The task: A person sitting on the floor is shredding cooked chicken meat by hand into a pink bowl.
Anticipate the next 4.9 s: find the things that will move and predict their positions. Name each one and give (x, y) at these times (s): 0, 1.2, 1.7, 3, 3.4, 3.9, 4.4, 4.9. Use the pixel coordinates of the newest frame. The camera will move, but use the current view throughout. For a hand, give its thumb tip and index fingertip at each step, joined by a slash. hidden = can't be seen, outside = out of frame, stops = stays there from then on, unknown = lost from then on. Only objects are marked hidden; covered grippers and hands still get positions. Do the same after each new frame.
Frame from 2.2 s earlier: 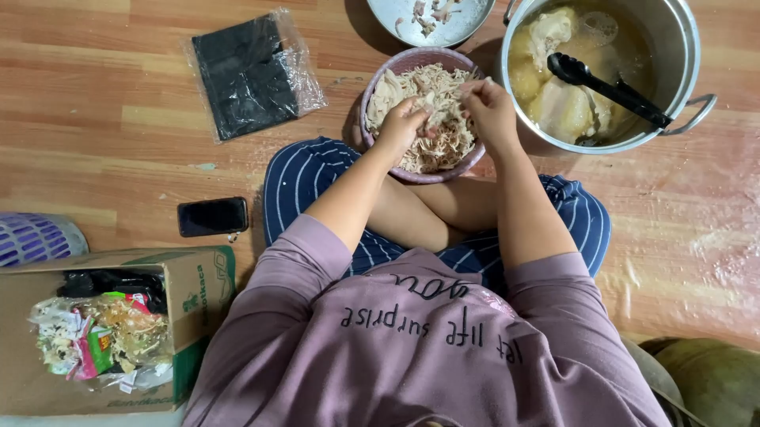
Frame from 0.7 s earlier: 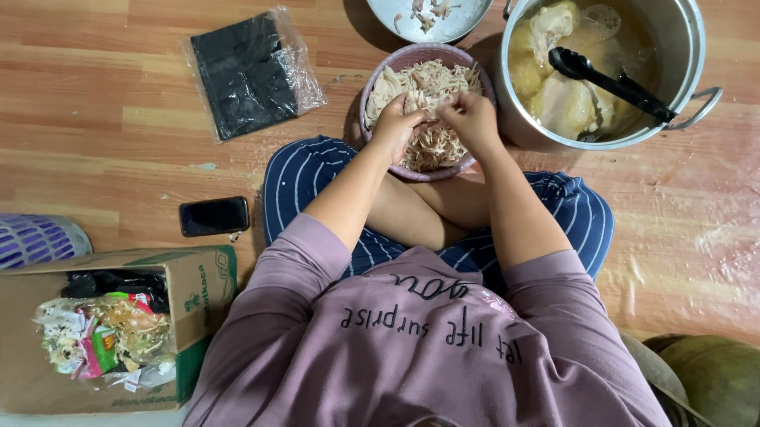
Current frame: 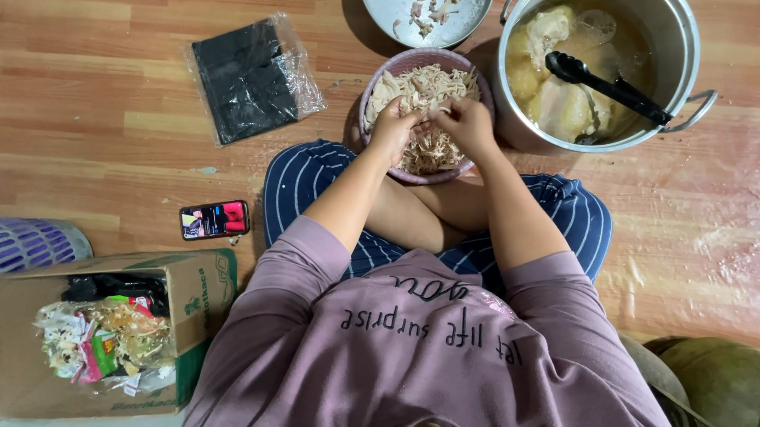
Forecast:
left hand: (413, 113)/(408, 102) (420, 109)/(411, 102) (425, 112)/(422, 109) (429, 118)/(434, 105) (425, 114)/(417, 97) (422, 114)/(428, 97) (424, 118)/(423, 108) (427, 117)/(418, 99)
right hand: (435, 120)/(436, 117) (451, 107)/(450, 106) (442, 113)/(453, 113) (447, 104)/(446, 104) (444, 111)/(441, 106) (451, 107)/(450, 100) (440, 112)/(444, 109) (443, 113)/(443, 112)

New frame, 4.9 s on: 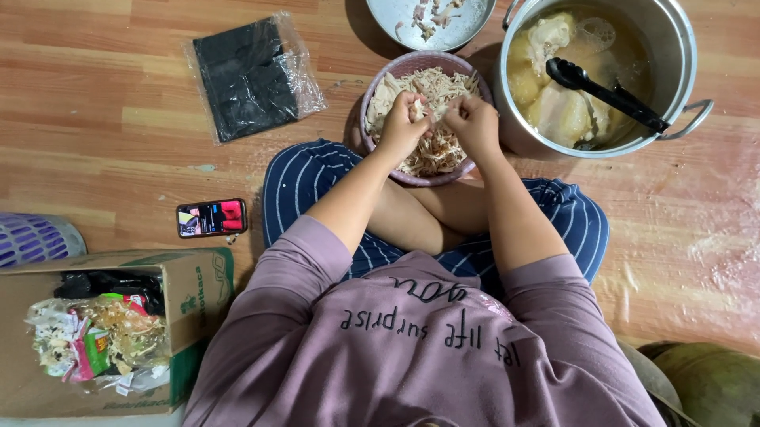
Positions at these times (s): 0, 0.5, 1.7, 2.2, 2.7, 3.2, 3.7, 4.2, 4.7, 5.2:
left hand: (430, 118)/(422, 100) (425, 107)/(417, 96) (431, 112)/(430, 104) (425, 114)/(430, 107) (427, 117)/(426, 107) (429, 112)/(429, 106) (429, 114)/(421, 98) (427, 113)/(416, 98) (436, 120)/(440, 97) (431, 112)/(430, 100)

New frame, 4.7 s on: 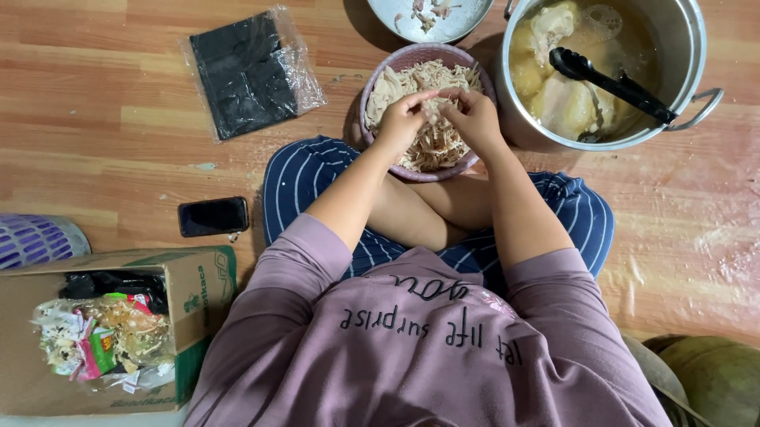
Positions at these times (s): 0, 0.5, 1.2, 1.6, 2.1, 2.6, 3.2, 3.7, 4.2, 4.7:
left hand: (435, 115)/(439, 91) (431, 107)/(429, 94) (422, 103)/(423, 97) (425, 107)/(425, 101) (429, 107)/(420, 94) (422, 100)/(415, 88) (435, 106)/(434, 86) (431, 102)/(432, 98) (428, 110)/(431, 106) (428, 105)/(431, 95)
right hand: (441, 111)/(441, 98) (447, 110)/(447, 107) (445, 110)/(441, 104) (437, 115)/(438, 116) (455, 100)/(449, 99) (463, 96)/(454, 93) (437, 105)/(439, 102) (444, 97)/(441, 101) (442, 111)/(438, 108) (439, 104)/(437, 106)

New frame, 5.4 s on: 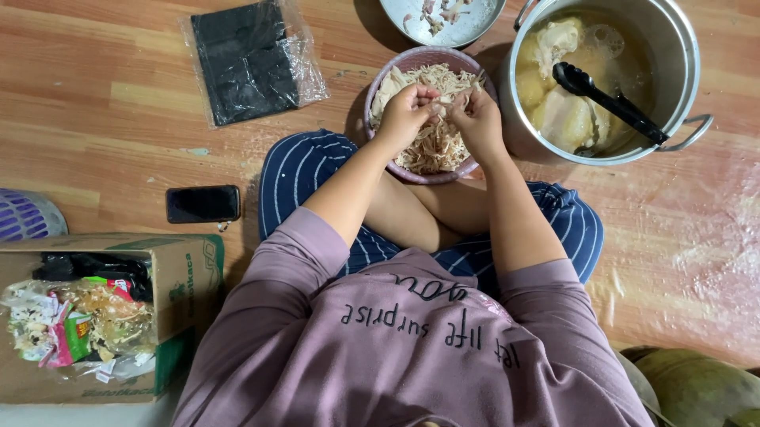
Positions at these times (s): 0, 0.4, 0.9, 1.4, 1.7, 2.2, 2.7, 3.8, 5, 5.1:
small piece of cooked chicken: (443, 106) (443, 100) (441, 102) (436, 102) (435, 104) (434, 82) hidden hidden hidden hidden
large chunk of cooked chicken: (388, 90) (388, 90) (388, 90) (388, 90) (388, 90) hidden hidden (446, 94) (431, 105) (433, 104)
left hand: (438, 104)/(435, 92) (440, 99)/(438, 88) (434, 105)/(435, 84) (432, 108)/(426, 75) (433, 107)/(421, 72) (428, 90)/(423, 41) (399, 105)/(428, 69) (443, 91)/(446, 96) (426, 122)/(430, 80) (433, 131)/(433, 89)
right hand: (457, 103)/(452, 107) (440, 107)/(441, 102) (452, 108)/(451, 110) (447, 109)/(446, 105) (462, 103)/(449, 102) (437, 88)/(440, 87) (442, 126)/(454, 126) (451, 117)/(453, 86) (444, 112)/(454, 90) (432, 125)/(445, 85)

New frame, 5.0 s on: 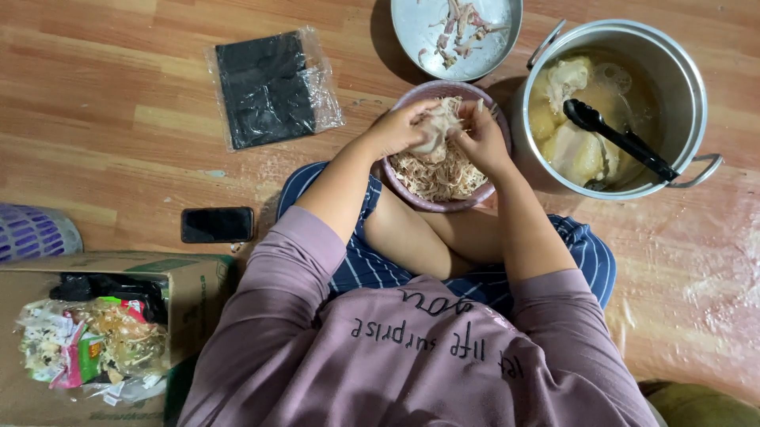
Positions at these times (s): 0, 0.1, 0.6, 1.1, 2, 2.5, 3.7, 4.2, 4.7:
large chunk of cooked chicken: (437, 126) (438, 125) (444, 115) (442, 116) (457, 118) (459, 123) (441, 123) (430, 122) (437, 123)
left hand: (432, 142)/(436, 103) (438, 150)/(438, 111) (434, 130)/(435, 99) (438, 126)/(437, 109) (462, 129)/(456, 124) (453, 132)/(449, 136) (450, 134)/(444, 116) (444, 129)/(439, 117) (439, 128)/(431, 118)
right hand: (448, 133)/(458, 112) (437, 145)/(449, 108) (454, 121)/(460, 103) (443, 125)/(453, 112) (460, 134)/(468, 125) (473, 118)/(475, 132) (458, 131)/(461, 124) (489, 117)/(482, 116) (480, 128)/(468, 117)

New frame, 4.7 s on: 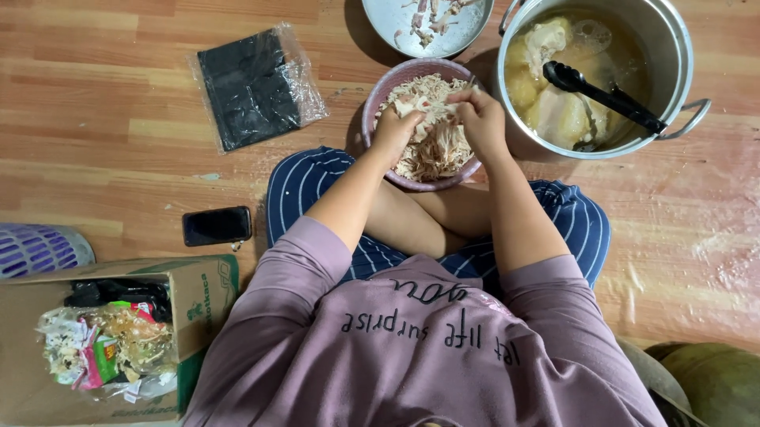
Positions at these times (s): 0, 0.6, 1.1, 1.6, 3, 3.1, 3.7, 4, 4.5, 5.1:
large chunk of cooked chicken: (418, 110) (415, 109) (414, 110) (401, 107) (411, 106) (410, 108) (411, 109) (414, 109) (419, 112) (410, 109)
right hand: (462, 110)/(448, 100) (444, 118)/(446, 115) (446, 118)/(448, 107) (465, 110)/(464, 104) (454, 108)/(447, 109) (459, 109)/(453, 107) (439, 119)/(440, 114) (427, 123)/(432, 114) (432, 123)/(432, 119) (436, 121)/(438, 116)

